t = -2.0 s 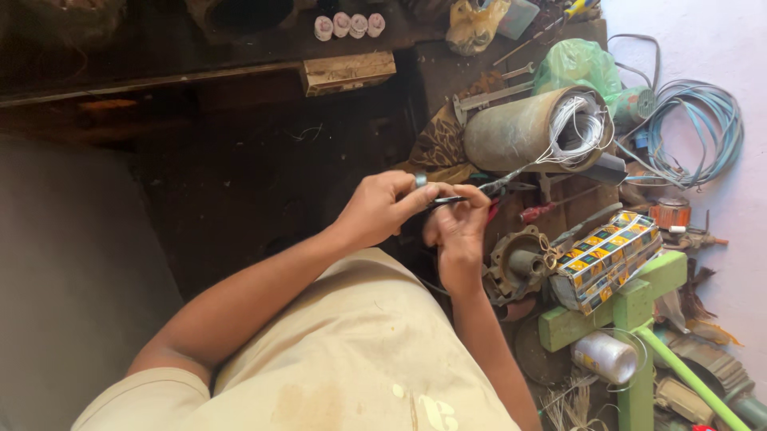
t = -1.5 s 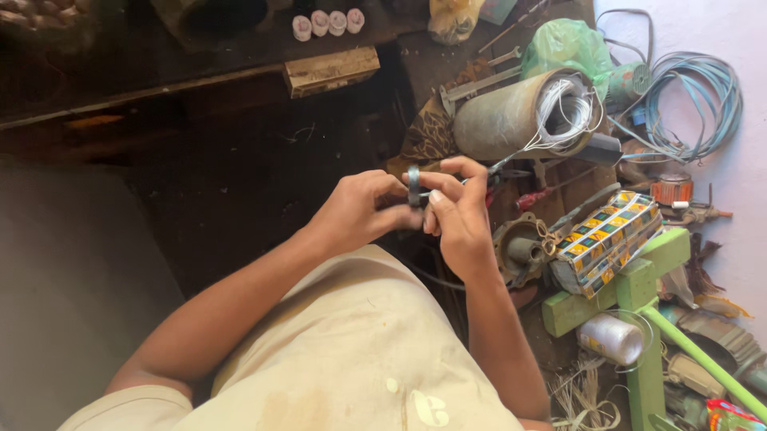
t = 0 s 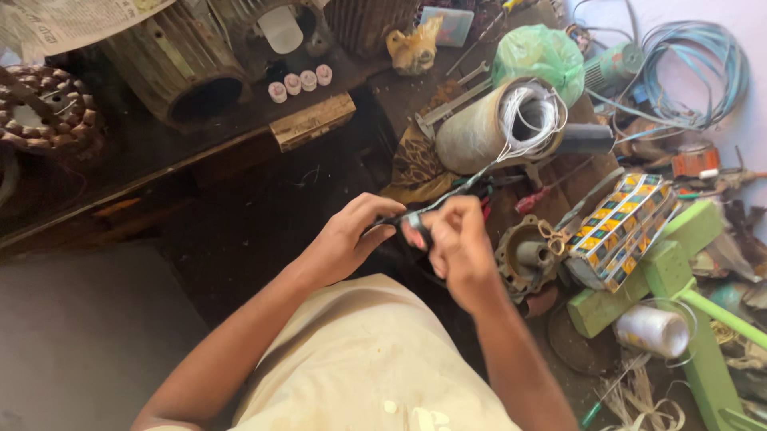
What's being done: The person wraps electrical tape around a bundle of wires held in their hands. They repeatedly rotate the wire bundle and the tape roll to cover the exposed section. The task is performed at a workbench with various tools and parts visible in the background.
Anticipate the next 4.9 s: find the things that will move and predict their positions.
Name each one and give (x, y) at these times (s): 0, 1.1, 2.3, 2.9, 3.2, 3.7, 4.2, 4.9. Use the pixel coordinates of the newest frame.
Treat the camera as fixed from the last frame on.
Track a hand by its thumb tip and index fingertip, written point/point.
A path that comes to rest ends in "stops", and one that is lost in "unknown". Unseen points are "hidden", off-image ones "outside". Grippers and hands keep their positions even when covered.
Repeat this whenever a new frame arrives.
black electrical tape roll: (417, 230) (407, 223) hidden hidden (431, 213) (415, 213) (412, 179) (423, 178)
partly taped wire bundle: (441, 201) (437, 199) (439, 192) (440, 188) (451, 186) (439, 188) (443, 182) (443, 190)
left hand: (393, 232)/(398, 211) (408, 201)/(397, 228) (415, 194)/(401, 212) (413, 191)/(400, 211) (413, 219)/(416, 201) (413, 186)/(403, 207) (420, 182)/(411, 199) (427, 184)/(420, 213)
right hand: (433, 224)/(435, 214) (411, 230)/(423, 227) (428, 217)/(436, 215) (429, 218)/(437, 212) (439, 223)/(447, 207) (420, 222)/(427, 217) (440, 212)/(447, 206) (446, 208)/(450, 201)

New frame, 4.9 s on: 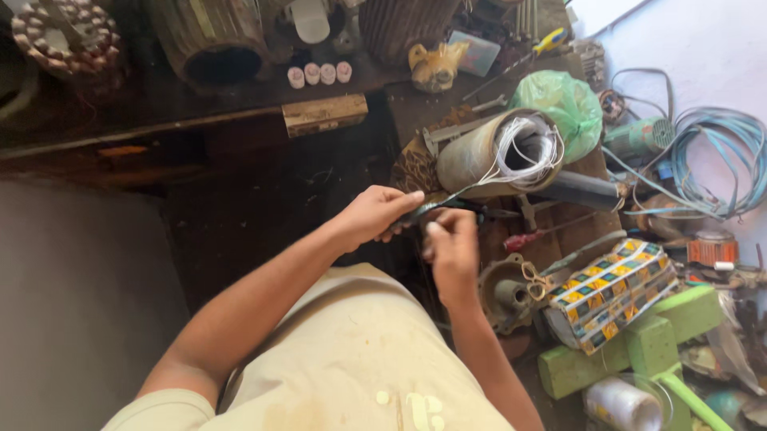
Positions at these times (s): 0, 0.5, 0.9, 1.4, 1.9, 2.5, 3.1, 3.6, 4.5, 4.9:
black electrical tape roll: (418, 189) (425, 189) (427, 231) (424, 203) (420, 176) (432, 178) (435, 188) (439, 211) (441, 192) (442, 182)
partly taped wire bundle: (436, 206) (438, 204) (440, 204) (437, 209) (438, 198) (439, 196) (443, 200) (458, 191) (451, 193) (450, 193)
left hand: (421, 196)/(410, 224) (422, 211)/(406, 201) (416, 199)/(409, 189) (431, 195)/(424, 219) (429, 189)/(413, 196) (429, 191)/(414, 194) (428, 211)/(424, 198) (431, 206)/(433, 198) (441, 186)/(424, 205) (433, 204)/(431, 190)
right hand: (434, 224)/(439, 218) (452, 202)/(456, 192) (442, 229)/(446, 222) (429, 229)/(437, 224) (463, 198)/(468, 193) (455, 191)/(460, 185) (454, 187)/(459, 182) (464, 205)/(468, 200) (465, 204)/(471, 201) (476, 182)/(478, 177)

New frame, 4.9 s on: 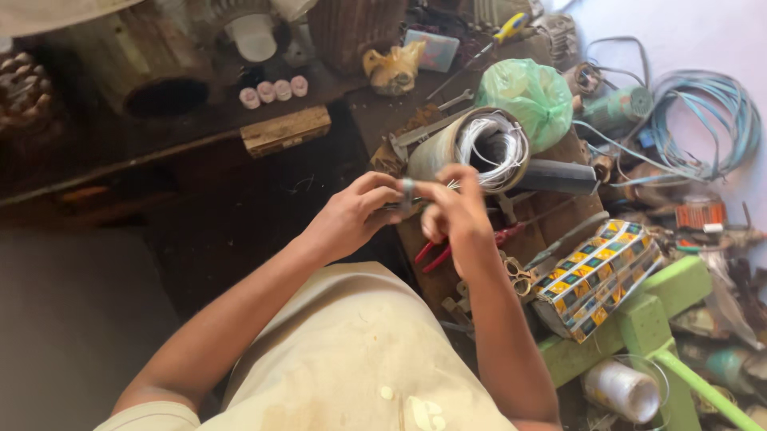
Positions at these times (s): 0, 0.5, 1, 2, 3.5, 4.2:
black electrical tape roll: (407, 192) (419, 229) (412, 221) hidden (434, 183) (433, 172)
partly taped wire bundle: (417, 201) (421, 198) (431, 206) (431, 199) (444, 201) (443, 189)
left hand: (400, 215)/(398, 200) (407, 214)/(407, 191) (424, 199)/(411, 209) (427, 190)/(410, 202) (433, 211)/(424, 199) (429, 207)/(432, 193)
right hand: (442, 188)/(444, 182) (433, 221)/(439, 217) (417, 235)/(426, 231) (446, 211)/(452, 206) (468, 196)/(456, 187) (460, 193)/(463, 180)

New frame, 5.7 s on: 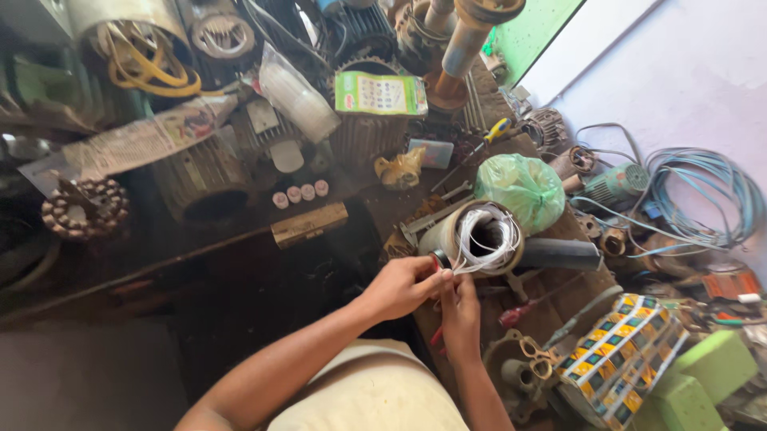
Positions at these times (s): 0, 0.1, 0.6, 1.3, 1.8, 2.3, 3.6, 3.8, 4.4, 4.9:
black electrical tape roll: (440, 260) (438, 279) (443, 292) (450, 313) (430, 332) (478, 295) (370, 297) (377, 314) (371, 306) (367, 300)
partly taped wire bundle: (453, 273) (448, 273) (447, 280) (419, 277) (423, 276) (407, 295) (406, 307) (412, 308) (413, 306) (418, 300)
left hand: (446, 272)/(433, 284) (442, 266)/(434, 282) (444, 282)/(441, 277) (433, 318)/(438, 301) (406, 286)/(407, 284) (376, 315)/(374, 308) (371, 323)/(358, 321) (372, 311)/(363, 328) (379, 304)/(371, 333) (374, 321)/(368, 318)
right hand: (444, 276)/(440, 278) (442, 284)/(437, 277) (445, 293)/(440, 292) (455, 340)/(453, 328) (442, 349)/(437, 344) (505, 312)/(479, 305) (377, 332)/(392, 305) (383, 340)/(390, 318) (392, 337)/(402, 335) (395, 324)/(400, 311)

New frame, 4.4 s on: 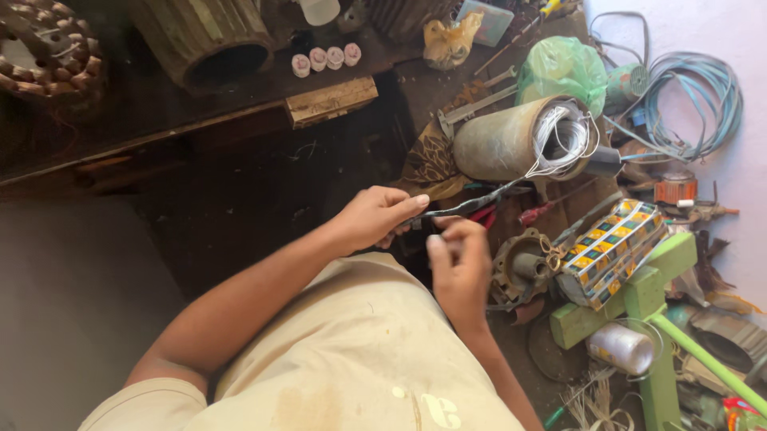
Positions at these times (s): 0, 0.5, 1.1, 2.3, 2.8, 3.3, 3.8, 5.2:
black electrical tape roll: (419, 202) (418, 195) (427, 184) (424, 174) (438, 194) (448, 201) (443, 216) (452, 189)
partly taped wire bundle: (469, 205) (486, 201) (480, 199) (473, 189) (498, 191) (504, 187) (478, 196) (479, 198)
left hand: (425, 200)/(410, 228) (428, 219)/(413, 213) (427, 204)/(413, 208) (437, 190)/(416, 197) (441, 214)/(427, 199) (436, 218)/(435, 202) (438, 210)/(440, 188) (462, 211)/(457, 187)
right hand: (436, 234)/(447, 232) (451, 223)/(456, 210) (455, 228)/(459, 218) (453, 223)/(457, 220) (459, 213)/(454, 207) (472, 214)/(469, 210) (441, 225)/(449, 227) (490, 210)/(490, 202)

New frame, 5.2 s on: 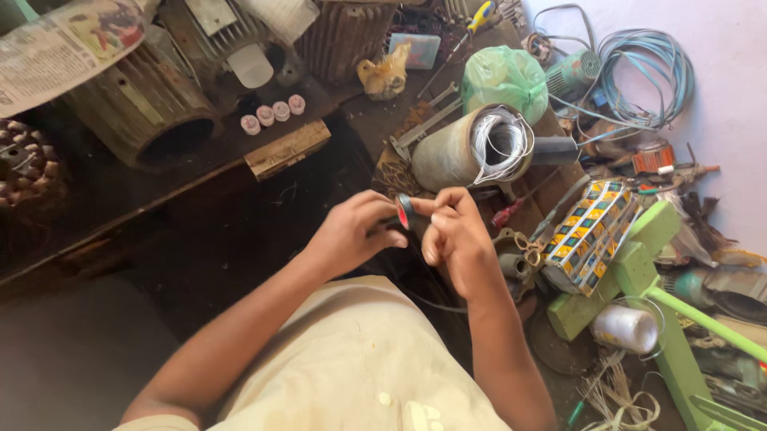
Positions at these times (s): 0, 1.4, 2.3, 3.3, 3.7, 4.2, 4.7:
black electrical tape roll: (404, 211) (381, 192) (380, 201) (398, 197) (406, 234) (401, 212) (396, 189)
partly taped wire bundle: (422, 217) (421, 200) (409, 201) (415, 205) stops
left hand: (412, 231)/(404, 209) (398, 207)/(375, 243) (384, 218)/(380, 194) (398, 217)/(383, 216) (395, 208)/(388, 214) (408, 206)/(400, 231) (408, 205)/(390, 212)
right hand: (442, 223)/(443, 215) (413, 240)/(424, 233) (448, 231)/(457, 223) (418, 231)/(423, 223) (416, 241)/(420, 233) (410, 239)/(416, 234) (434, 206)/(438, 203)

